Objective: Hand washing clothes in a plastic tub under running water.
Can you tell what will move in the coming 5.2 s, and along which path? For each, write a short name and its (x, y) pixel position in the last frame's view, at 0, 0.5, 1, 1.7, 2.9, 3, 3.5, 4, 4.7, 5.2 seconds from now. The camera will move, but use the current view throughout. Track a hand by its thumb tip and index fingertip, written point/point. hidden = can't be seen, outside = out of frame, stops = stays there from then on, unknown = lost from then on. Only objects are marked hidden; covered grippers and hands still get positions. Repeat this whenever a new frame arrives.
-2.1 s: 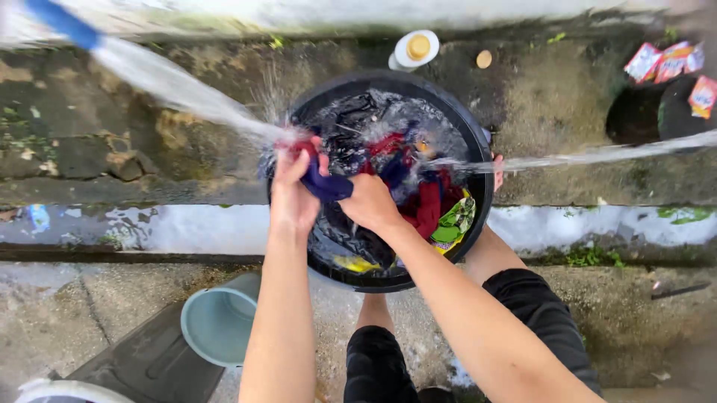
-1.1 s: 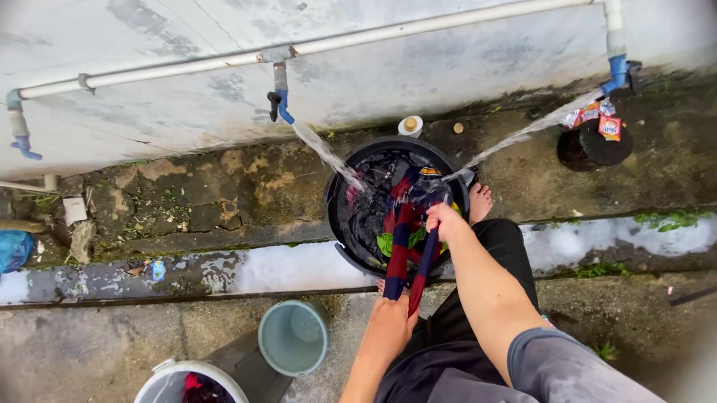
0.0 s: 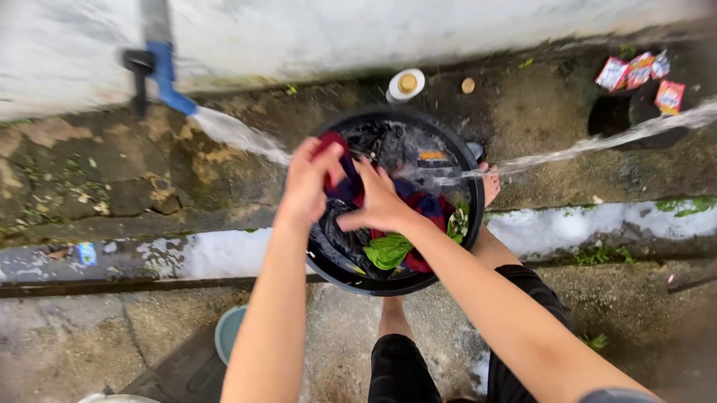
red and navy striped garment: (350, 179) (306, 142) (318, 152) (341, 156) (365, 176) (369, 169) (379, 133) stops
small green cloth: (388, 251) (388, 251) (388, 251) (388, 251) (377, 133) (377, 139) (344, 126) stops
black garment: (345, 233) (345, 233) (345, 233) (345, 233) (362, 229) (363, 208) (350, 204) (359, 203) (362, 209) (396, 200)
left hand: (337, 149)/(334, 151) (273, 142)/(275, 109) (295, 145)/(290, 139) (316, 171)/(297, 158) (351, 191)/(342, 180) (350, 169)/(344, 159) (324, 175)/(303, 168) (346, 203)/(330, 194) (365, 239)/(356, 244) (347, 235)/(337, 218)
right hand: (341, 226)/(358, 156) (300, 116)/(321, 145) (312, 154)/(318, 147) (371, 169)/(375, 144) (372, 182)/(387, 167) (383, 162)/(386, 160) (388, 212)/(406, 178) (425, 236)/(430, 230) (377, 237)/(388, 204) (425, 203)/(447, 180)

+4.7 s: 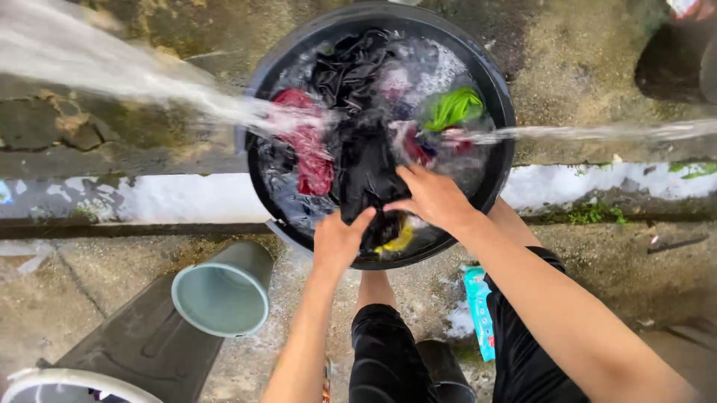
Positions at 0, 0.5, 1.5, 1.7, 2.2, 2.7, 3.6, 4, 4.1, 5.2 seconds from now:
yellow garment: (395, 238) (395, 238) (395, 238) (381, 233) (372, 226) (359, 218) (382, 228) (387, 226) (378, 148) (378, 148)
black garment: (367, 174) (424, 167) (362, 135) (373, 126) stops
small white sock: hidden (421, 230) (421, 230) (408, 267) (412, 244) (418, 218) (434, 157) (494, 128) (493, 109) (437, 164)
left hand: (372, 213)/(357, 218) (355, 211)/(339, 187) (364, 175)/(330, 143) (384, 227)/(350, 203) (356, 252)/(351, 242) (393, 221)/(392, 211) (362, 227)/(348, 213) (375, 197)/(372, 189) (382, 183)/(387, 174) (403, 125)/(430, 144)
right hand: (388, 211)/(402, 169) (464, 176)/(491, 146) (384, 155)/(398, 116) (382, 224)/(402, 181) (398, 256)/(394, 223) (401, 186)/(407, 184) (432, 179)/(432, 139) (515, 89)/(500, 98) (522, 55)/(493, 73) (469, 173)/(434, 160)

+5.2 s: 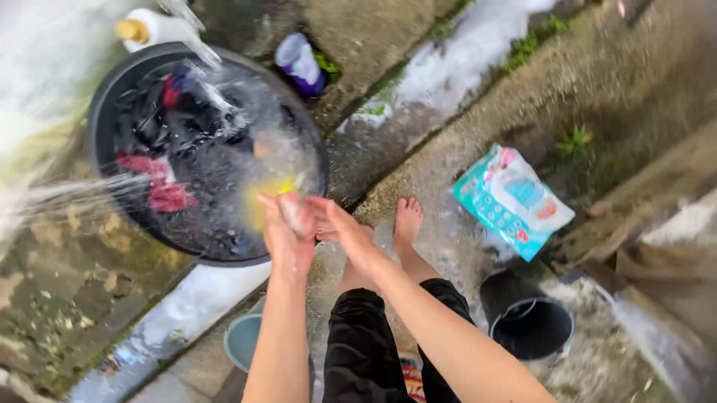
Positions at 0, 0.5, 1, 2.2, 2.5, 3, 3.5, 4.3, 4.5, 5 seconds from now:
yellow garment: (267, 199) (267, 199) (267, 199) (275, 236) (301, 248) (304, 276) (309, 306) (317, 324) (324, 265) (340, 263)
black garment: (207, 140) (207, 140) (216, 153) (253, 164) (272, 175) (288, 218) (286, 212) (269, 261) (267, 225) (295, 206)
small white sock: (296, 213) (252, 204) hidden outside stops
left hand: (260, 198)/(291, 197) (288, 247)/(279, 239) (236, 163)/(186, 152) (256, 211)/(233, 208) (311, 236)/(283, 255) (253, 275)/(255, 272) (291, 235)/(279, 233) (293, 281)/(282, 291) (311, 261)/(302, 267) (310, 253)/(304, 252)
right hand: (328, 203)/(306, 204) (322, 162)/(317, 160) (239, 142)/(240, 108) (317, 205)/(293, 187) (331, 238)/(308, 229) (289, 265)/(285, 265) (244, 280)/(222, 283) (254, 250)/(229, 252) (230, 228)/(205, 210) (239, 207)/(230, 186)

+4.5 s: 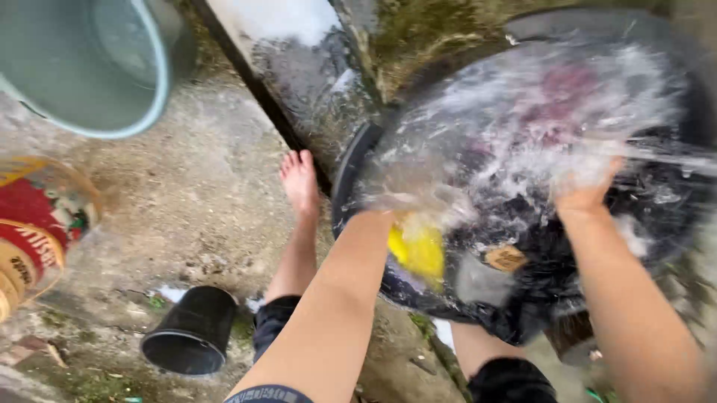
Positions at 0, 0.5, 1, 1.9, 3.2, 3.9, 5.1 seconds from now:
yellow garment: (417, 249) (385, 233) hidden hidden hidden hidden (426, 264)
black garment: (527, 241) (492, 228) (477, 230) (427, 238) (456, 180) (551, 203) (554, 143)
left hand: (402, 203)/(386, 177) (389, 179)/(382, 159) (428, 210)/(412, 175) (426, 203)/(420, 170) (281, 152)/(273, 159) (283, 163)/(276, 167) (523, 137)/(506, 118)
right hand: (519, 153)/(551, 117) (515, 148)/(539, 141) (441, 208)/(422, 175) (393, 240)/(417, 246) (461, 139)/(476, 108) (434, 192)/(437, 179) (561, 173)/(591, 145)

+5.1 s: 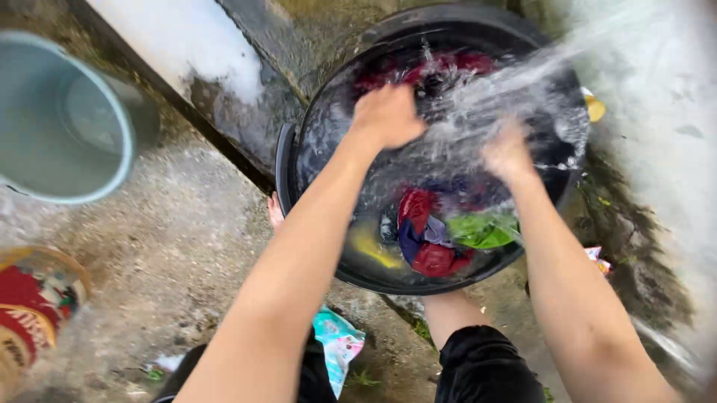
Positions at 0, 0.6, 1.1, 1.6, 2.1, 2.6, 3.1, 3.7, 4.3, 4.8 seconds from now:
black garment: (443, 123) (411, 180) (472, 177) (402, 196) (462, 171) stops
small white sock: (478, 177) (478, 177) (676, 233) (532, 221) (625, 281) (648, 283) (633, 267) (605, 284) (638, 304) (654, 311)
left hand: (416, 124)/(404, 115) (371, 216)/(358, 201) (491, 195)/(523, 147) (441, 161)/(436, 145) (549, 265)/(547, 240) (551, 239)/(535, 246) (548, 274)/(527, 270) (542, 292)/(517, 301) (551, 247)/(534, 259) (574, 280)/(570, 272)
right hand: (477, 149)/(492, 121) (449, 237)/(459, 222) (563, 236)/(567, 226) (472, 223)/(475, 214) (546, 264)/(534, 246) (588, 286)/(571, 278) (563, 265)/(552, 253) (562, 227)/(556, 232) (605, 305)/(595, 274) (600, 307)/(596, 286)

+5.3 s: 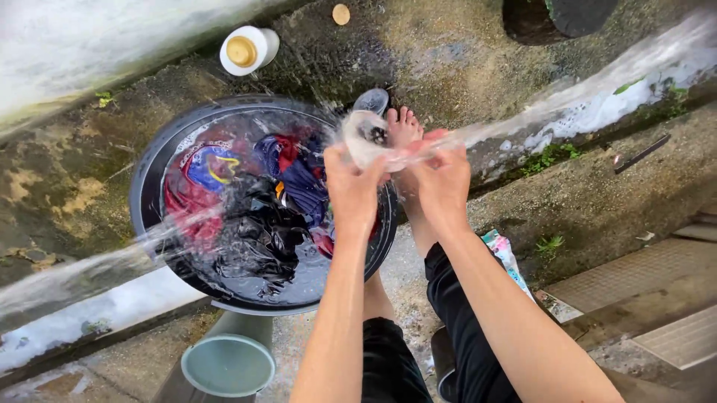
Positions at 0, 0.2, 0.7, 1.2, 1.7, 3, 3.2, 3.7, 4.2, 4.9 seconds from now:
small white sock: (372, 143) (371, 139) (405, 164) (384, 176) (401, 170) (367, 166) (354, 161) (383, 162) (557, 154) (431, 179)
left hand: (387, 159)/(366, 144) (399, 168)/(363, 138) (388, 144)/(388, 143) (362, 154)/(379, 146) (382, 150)/(375, 128) (373, 158)/(376, 136) (317, 151)/(334, 131) (333, 137)/(343, 133) (300, 182)/(314, 180) (317, 199)/(323, 194)
right hand: (403, 158)/(417, 141) (423, 141)/(416, 139) (425, 139)/(418, 128) (396, 158)/(407, 120) (416, 126)/(384, 123) (412, 161)/(349, 146) (388, 134)/(346, 134) (407, 135)/(402, 146) (384, 90)/(392, 79) (429, 174)/(437, 171)

